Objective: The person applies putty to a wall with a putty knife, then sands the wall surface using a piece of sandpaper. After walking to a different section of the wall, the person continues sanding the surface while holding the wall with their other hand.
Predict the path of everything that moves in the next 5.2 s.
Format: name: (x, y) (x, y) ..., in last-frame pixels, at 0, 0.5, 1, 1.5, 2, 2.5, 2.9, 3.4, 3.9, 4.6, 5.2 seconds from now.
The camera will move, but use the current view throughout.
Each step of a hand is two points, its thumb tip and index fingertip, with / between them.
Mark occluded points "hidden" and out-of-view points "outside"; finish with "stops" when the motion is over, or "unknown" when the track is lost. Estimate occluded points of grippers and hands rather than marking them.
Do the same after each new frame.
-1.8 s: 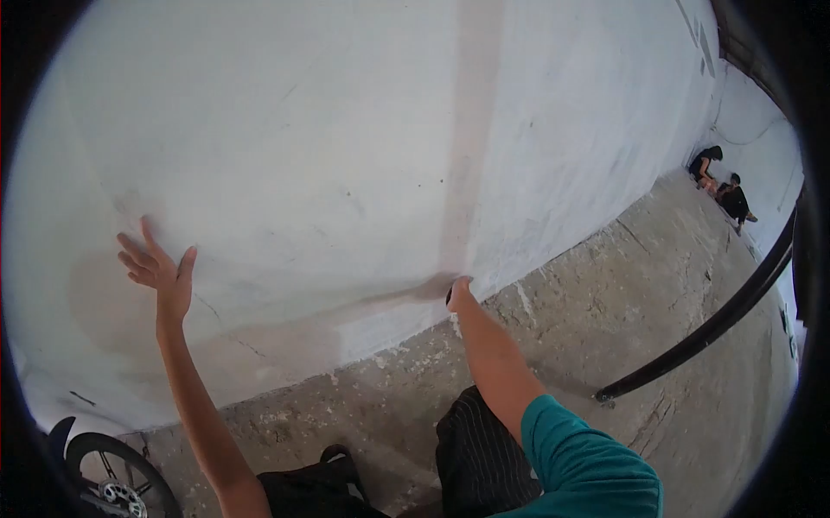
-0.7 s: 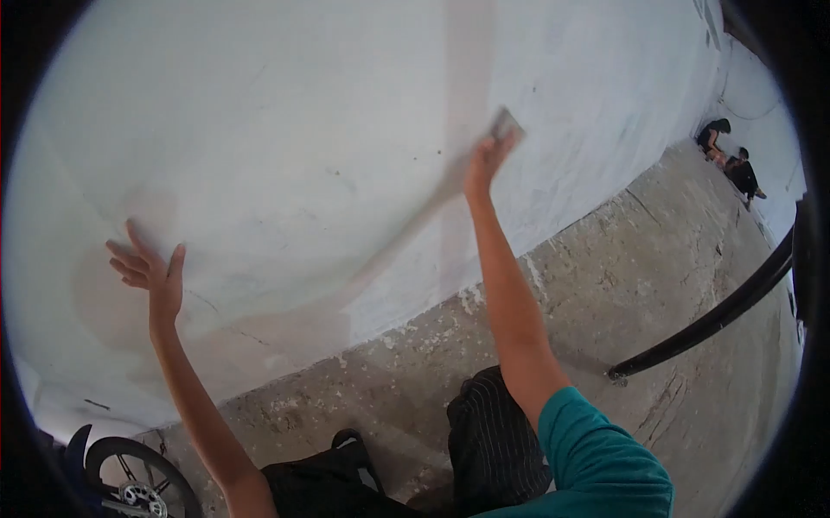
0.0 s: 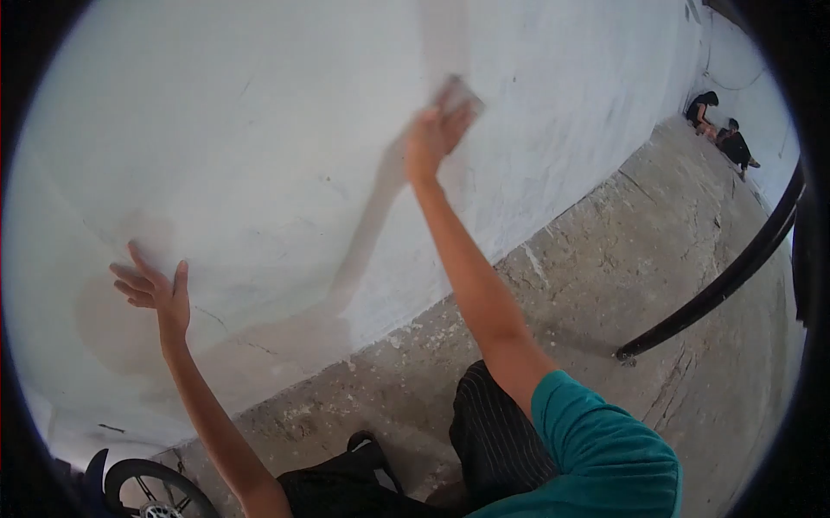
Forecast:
gray piece of sandpaper: (458, 104) (428, 82) (471, 216) (334, 113) (492, 155) (435, 227) (408, 102) (458, 238) (481, 108) (444, 240) (474, 101)
right hand: (428, 108)/(452, 88) (404, 104)/(420, 74) (488, 199)/(470, 199) (318, 150)/(311, 117) (476, 141)/(503, 147) (449, 204)/(435, 212) (392, 124)/(421, 87) (463, 223)/(450, 227) (466, 108)/(485, 100) (449, 226)/(442, 228) (454, 118)/(483, 101)

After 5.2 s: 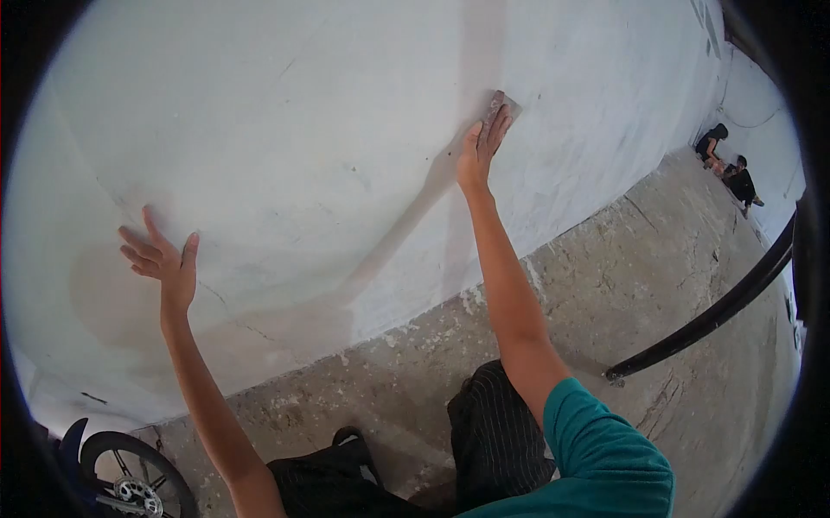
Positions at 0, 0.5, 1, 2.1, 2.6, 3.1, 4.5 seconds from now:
gray piece of sandpaper: (501, 113) (472, 234) (485, 192) (493, 220) (479, 94) (501, 201) (486, 195)
right hand: (481, 126)/(509, 114) (479, 217)/(473, 222) (473, 175)/(488, 183) (493, 202)/(505, 211) (454, 106)/(479, 89) (498, 189)/(503, 194) (462, 169)/(475, 174)

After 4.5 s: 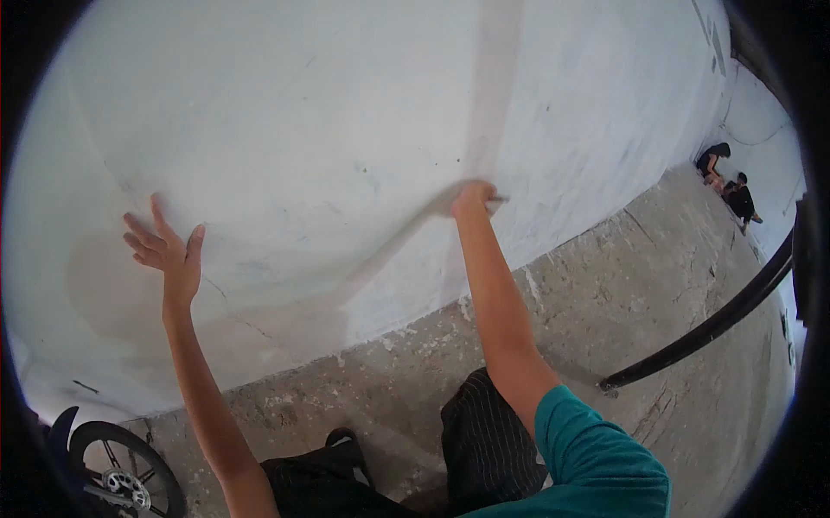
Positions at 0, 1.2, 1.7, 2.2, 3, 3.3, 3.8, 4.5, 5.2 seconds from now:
gray piece of sandpaper: (490, 203) (508, 194) (505, 131) (487, 231) (516, 156) (493, 233) (480, 103) (481, 232) (509, 123)
right hand: (468, 176)/(480, 182) (500, 174)/(512, 185) (486, 138)/(510, 128) (488, 219)/(490, 232) (498, 155)/(522, 155) (486, 210)/(504, 217) (465, 109)/(497, 88) (493, 214)/(484, 212) (503, 123)/(521, 116)

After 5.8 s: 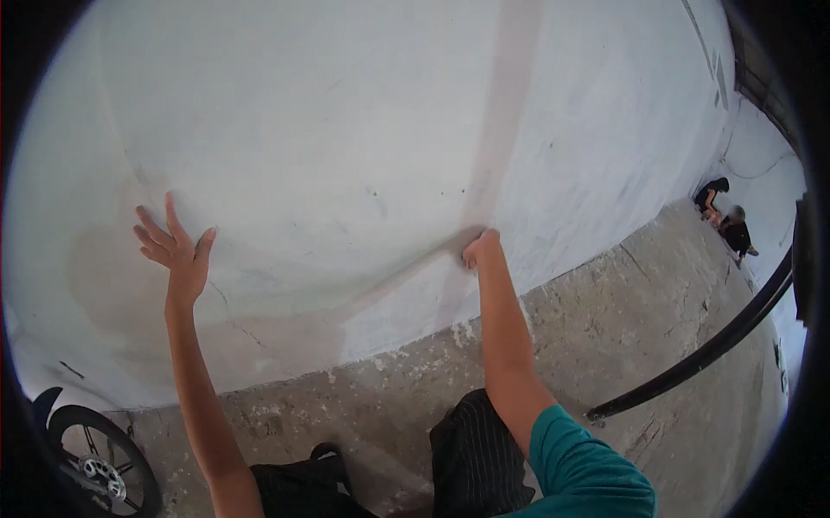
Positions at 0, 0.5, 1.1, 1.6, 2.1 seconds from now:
gray piece of sandpaper: (472, 247) (518, 159) (506, 205) (512, 200) (499, 246)
right hand: (484, 236)/(473, 241) (508, 161)/(522, 160) (502, 190)/(502, 202) (498, 201)/(518, 195) (497, 231)/(492, 242)

